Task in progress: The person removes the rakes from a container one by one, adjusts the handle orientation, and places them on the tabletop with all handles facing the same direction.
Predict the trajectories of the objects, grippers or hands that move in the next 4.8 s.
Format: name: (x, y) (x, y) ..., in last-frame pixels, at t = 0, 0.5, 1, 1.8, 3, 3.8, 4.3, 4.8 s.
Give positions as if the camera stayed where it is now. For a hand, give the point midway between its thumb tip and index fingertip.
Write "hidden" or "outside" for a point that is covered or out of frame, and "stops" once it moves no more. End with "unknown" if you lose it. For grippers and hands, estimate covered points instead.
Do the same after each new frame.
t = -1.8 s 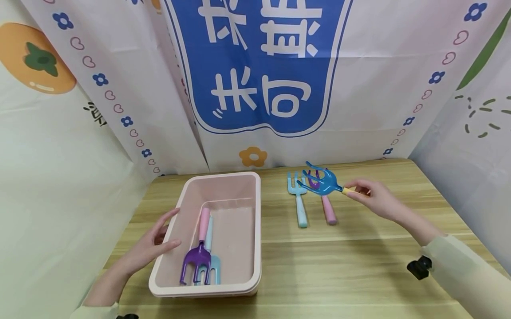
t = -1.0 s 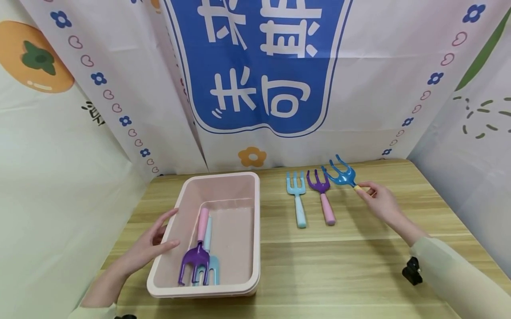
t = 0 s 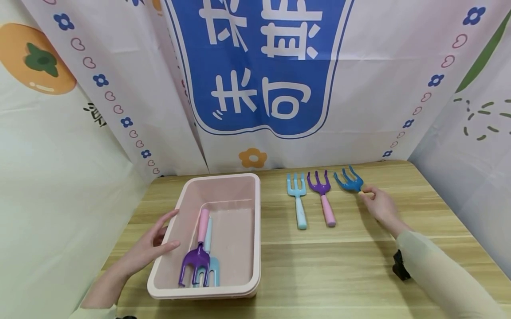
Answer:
right hand: (353, 192) (348, 196) (347, 195) (323, 185) (213, 210) (197, 236) (193, 242) (203, 241)

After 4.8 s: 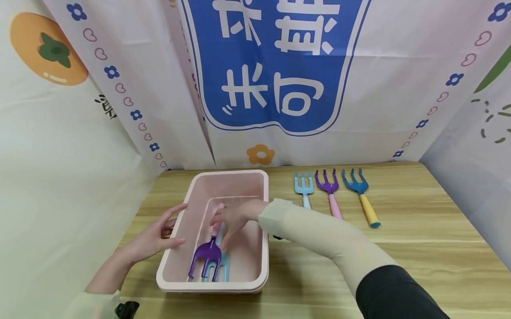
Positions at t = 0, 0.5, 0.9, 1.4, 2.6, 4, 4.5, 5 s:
purple rake with pink handle: (213, 238) (242, 243) (253, 243) (253, 243) (248, 219) (329, 195) (351, 196) (368, 194)
right hand: (211, 236) (233, 240) (241, 239) (245, 230) (249, 212) (327, 198) (350, 201) (367, 197)

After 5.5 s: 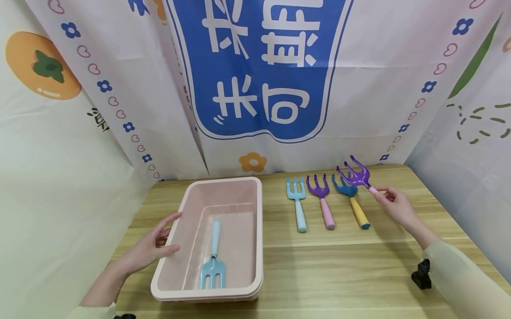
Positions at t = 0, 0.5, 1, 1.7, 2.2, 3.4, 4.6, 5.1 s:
purple rake with pink handle: (368, 186) (378, 186) (378, 191) (376, 194) stops
right hand: (366, 190) (374, 188) (374, 193) (372, 195) (374, 194) (309, 186) (217, 204) (205, 225)

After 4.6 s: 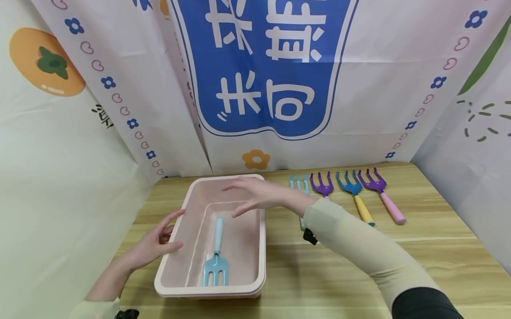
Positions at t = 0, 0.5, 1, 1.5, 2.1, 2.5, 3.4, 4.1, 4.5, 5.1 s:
light blue garden fork: (217, 253) (217, 253) (217, 253) (216, 252) (230, 247) (239, 251) (245, 246) (243, 242) (239, 231) (254, 201)
right hand: (221, 202) (209, 223) (206, 243) (210, 247) (226, 241) (237, 248) (241, 239) (241, 234) (239, 223) (258, 200)

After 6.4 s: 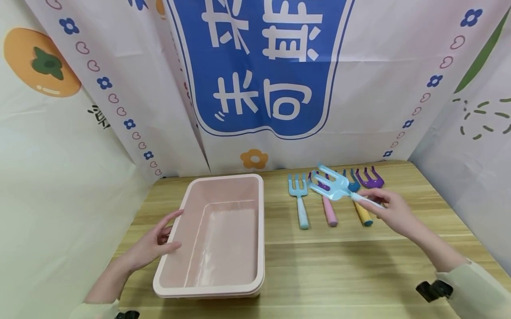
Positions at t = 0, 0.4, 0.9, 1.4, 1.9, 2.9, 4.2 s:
light blue garden fork: (351, 194) (381, 191) (396, 188) (411, 186) (406, 188) stops
right hand: (350, 199) (381, 196) (395, 191) (407, 189) (402, 190) (398, 191) (400, 186)

